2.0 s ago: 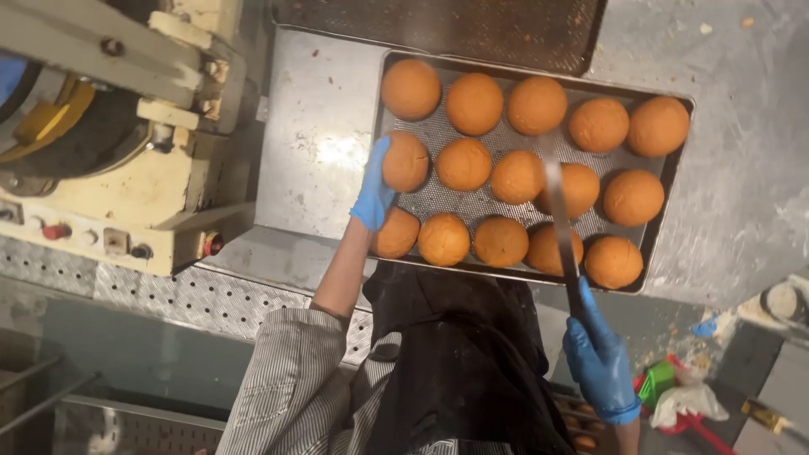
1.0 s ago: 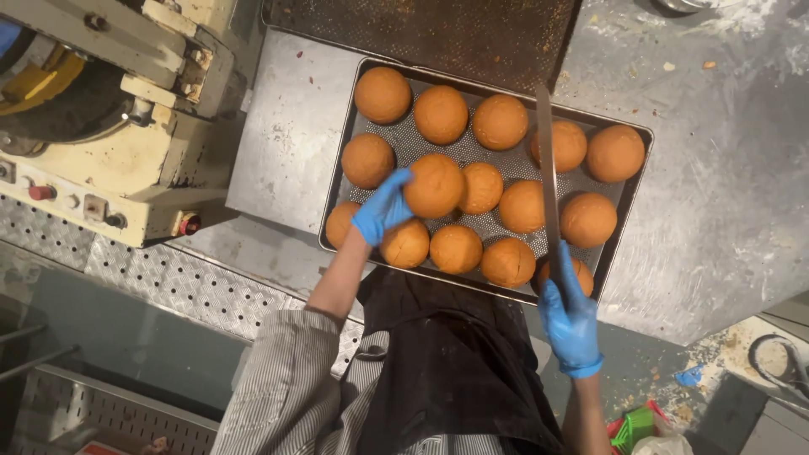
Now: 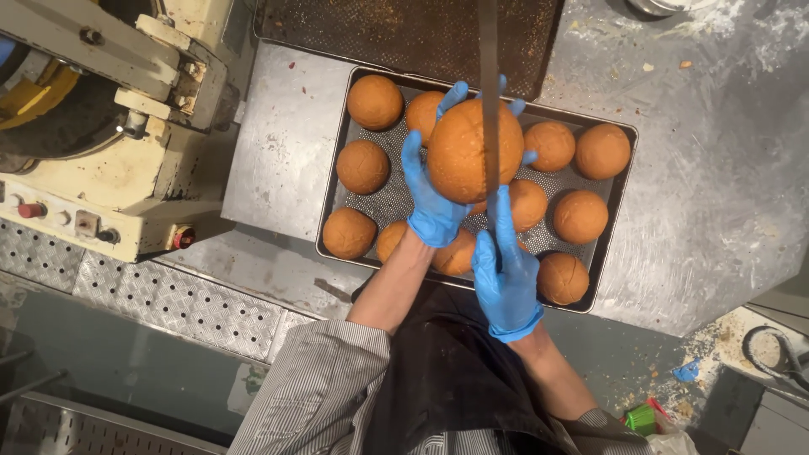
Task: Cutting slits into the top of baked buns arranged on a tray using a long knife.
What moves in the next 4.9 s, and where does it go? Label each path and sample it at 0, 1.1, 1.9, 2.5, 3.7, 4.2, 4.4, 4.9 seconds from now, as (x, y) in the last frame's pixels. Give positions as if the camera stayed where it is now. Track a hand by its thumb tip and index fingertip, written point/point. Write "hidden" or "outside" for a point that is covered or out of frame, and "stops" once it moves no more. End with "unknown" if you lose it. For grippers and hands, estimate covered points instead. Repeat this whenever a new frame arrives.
long serrated knife: (490, 114) (448, 148) (452, 212) (463, 102) (454, 149) (437, 108) (442, 185) (423, 103)
round baked bun: (474, 150) (439, 132) (388, 104) (443, 138) (437, 141) (434, 133) (419, 127) (430, 124)
left hand: (417, 132)/(463, 91) (389, 135)/(421, 79) (340, 100)/(360, 43) (397, 121)/(435, 86) (383, 128)/(421, 91) (374, 123)/(416, 76) (361, 120)/(402, 83) (367, 121)/(405, 75)
right hand: (482, 236)/(502, 193) (462, 253)/(470, 215) (484, 293)/(485, 252) (470, 226)/(486, 181) (470, 256)/(477, 216) (456, 230)/(467, 186) (459, 263)/(466, 227) (454, 229)/(461, 182)

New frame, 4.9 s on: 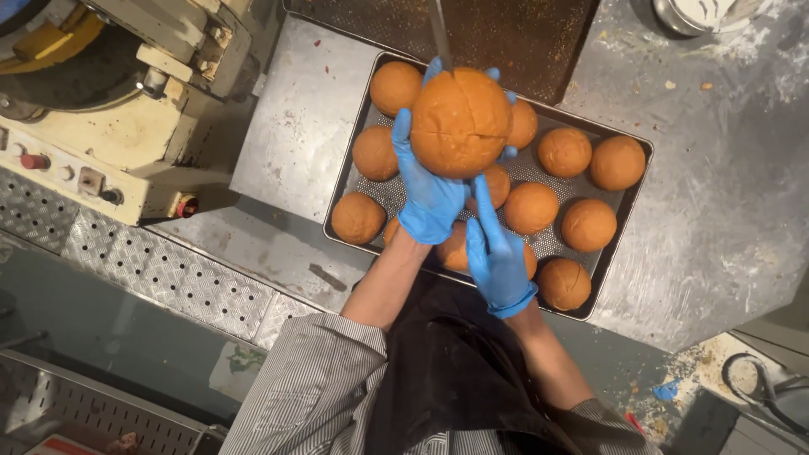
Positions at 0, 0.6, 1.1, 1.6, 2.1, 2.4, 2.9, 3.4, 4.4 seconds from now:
long serrated knife: (455, 101) (532, 225) (473, 125) (474, 129) (468, 118) (466, 112) (467, 176) (473, 211) (599, 223)
round baked bun: (460, 123) (414, 107) (453, 136) (457, 137) (455, 136) (461, 136) (449, 129) (442, 123) (417, 171)
left hand: (398, 114)/(439, 70) (360, 103)/(398, 76) (410, 119)/(446, 90) (411, 120)/(446, 91) (408, 121)/(443, 87) (412, 122)/(450, 91) (401, 112)/(441, 75) (398, 106)/(429, 70) (507, 168)/(496, 144)
right hand: (471, 230)/(485, 185) (529, 300)/(539, 265) (476, 238)/(490, 191) (478, 234)/(492, 189) (472, 232)/(488, 191) (473, 236)/(481, 206) (475, 261)/(487, 222) (489, 288)/(497, 249) (592, 315)/(610, 280)

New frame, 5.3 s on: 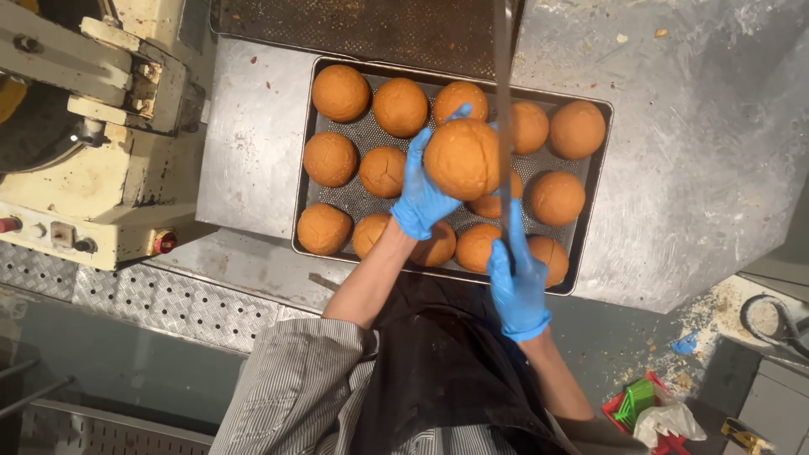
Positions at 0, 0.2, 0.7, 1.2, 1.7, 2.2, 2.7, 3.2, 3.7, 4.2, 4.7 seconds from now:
long serrated knife: (504, 126) (487, 124) (468, 124) (435, 114) (436, 163) (424, 111) (418, 140) (472, 152) (413, 102) (412, 120) (422, 162)
round baked bun: (463, 159) (468, 161) (458, 156) (433, 132) (420, 124) (432, 119) (411, 110) (358, 109) (402, 131) (405, 130) (410, 132)
left hand: (425, 129)/(468, 113) (427, 132)/(472, 109) (398, 131)/(455, 102) (368, 122)/(415, 74) (347, 117)/(394, 72) (352, 123)/(400, 72) (336, 105)/(391, 59) (292, 99)/(331, 62) (334, 119)/(373, 78) (342, 122)/(376, 80) (346, 124)/(380, 79)
right hand: (494, 241)/(516, 199) (483, 238)/(499, 198) (469, 244)/(487, 203) (453, 241)/(464, 199) (454, 265)/(461, 236) (452, 238)/(458, 200) (449, 249)/(455, 204) (483, 258)/(494, 216) (429, 220)/(436, 170) (431, 237)/(441, 187) (442, 254)/(447, 212)

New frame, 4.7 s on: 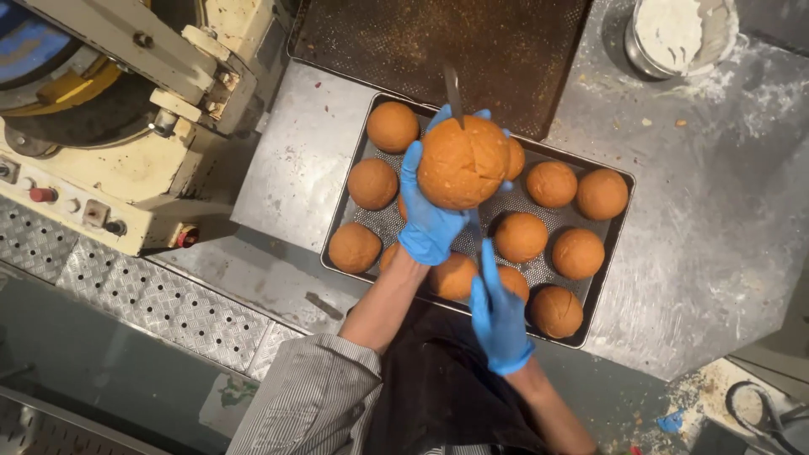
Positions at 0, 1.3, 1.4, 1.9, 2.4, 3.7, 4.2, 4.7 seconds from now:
long serrated knife: (470, 190) (513, 154) (491, 137) (484, 154) (473, 191) (463, 144) (500, 168) (619, 282)
round baked bun: (463, 162) (455, 156) (459, 154) (463, 157) (451, 149) (471, 162) (514, 158) (476, 188)
left hand: (415, 145)/(449, 112) (414, 140)/(447, 117) (422, 144)/(457, 124) (420, 141)/(445, 116) (407, 138)/(438, 109) (412, 150)/(449, 110) (466, 143)/(490, 110) (470, 176)/(462, 169)
right hand: (477, 276)/(488, 237) (498, 267)/(521, 226) (486, 262)/(506, 219) (474, 262)/(494, 224) (478, 282)/(492, 243) (466, 253)/(480, 217) (499, 271)/(513, 233) (615, 365)/(627, 332)

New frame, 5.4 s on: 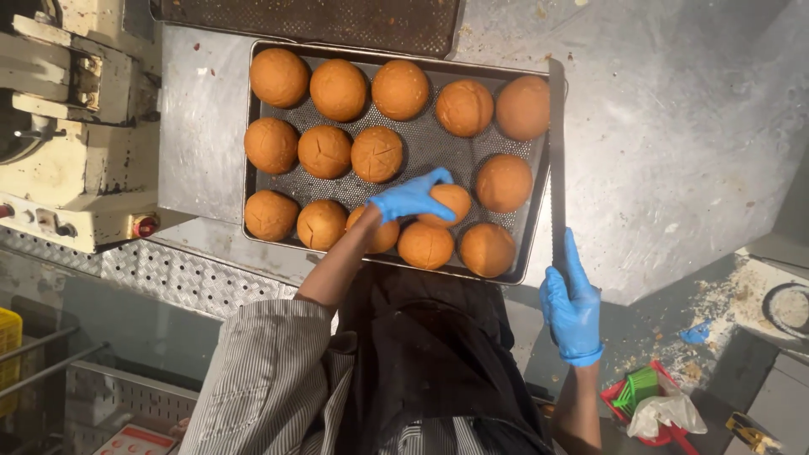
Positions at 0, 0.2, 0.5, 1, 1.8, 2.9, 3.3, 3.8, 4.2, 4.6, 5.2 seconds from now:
long serrated knife: (557, 177) (535, 165) (485, 122) (436, 116) (381, 143) (383, 212) (368, 107) (327, 102) (323, 97) (315, 89) (336, 163)
round baked bun: (444, 202) (436, 184) (448, 152) (419, 156) (360, 148) (265, 104) (309, 141) (331, 144) (328, 135) (334, 137) (302, 141)
left hand: (450, 218)/(451, 185) (416, 172)/(433, 165) (396, 122)/(458, 108) (371, 126)/(421, 101) (300, 132)/(352, 95) (191, 102)/(233, 49) (253, 120)/(284, 94) (275, 124)/(314, 90) (270, 123)/(307, 87) (280, 132)/(331, 103) (234, 137)/(279, 90)
right hand: (549, 275)/(571, 233) (528, 265)/(550, 225) (473, 247)/(497, 204) (433, 239)/(449, 196) (396, 255)/(400, 212) (418, 295)/(411, 259) (379, 240)/(393, 193) (350, 233)/(358, 181) (356, 231)/(358, 182) (352, 235)/(357, 185) (360, 256)/(357, 219)

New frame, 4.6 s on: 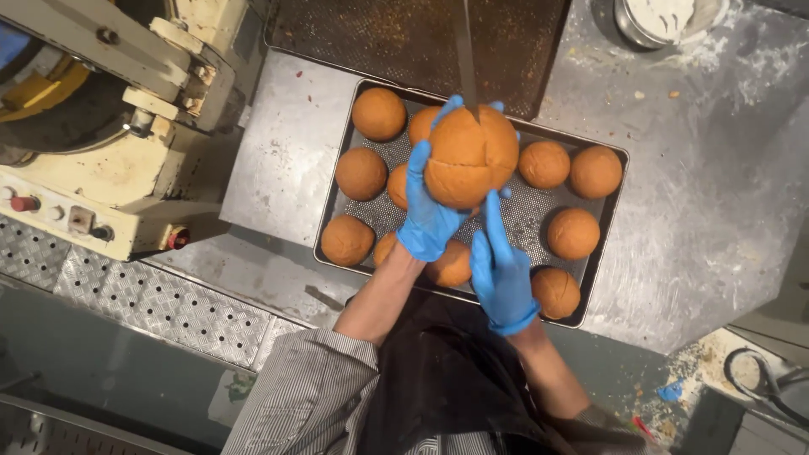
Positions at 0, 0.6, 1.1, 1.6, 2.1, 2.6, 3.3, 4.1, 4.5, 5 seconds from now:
long serrated knife: (474, 114) (462, 180) (507, 261) (473, 133) (469, 186) (474, 135) (467, 158) (478, 140) (528, 265) (670, 282)
round baked bun: (470, 157) (454, 155) (396, 115) (447, 152) (443, 148) (456, 156) (453, 159) (480, 159) (524, 150) (519, 210)
left hand: (423, 145)/(466, 129) (398, 142)/(435, 111) (350, 113)/(395, 91) (405, 141)/(438, 119) (400, 137)/(423, 104) (412, 153)/(440, 126) (401, 158)/(437, 116) (431, 154)/(466, 127) (491, 130)/(510, 106) (517, 192)/(509, 170)
right hand: (475, 244)/(492, 199) (467, 267)/(477, 231) (518, 330)/(525, 299) (473, 254)/(490, 211) (471, 281)/(487, 241) (472, 248)/(485, 203) (462, 257)/(476, 217) (477, 251)/(493, 218) (541, 355)/(554, 318) (645, 357)/(666, 329)

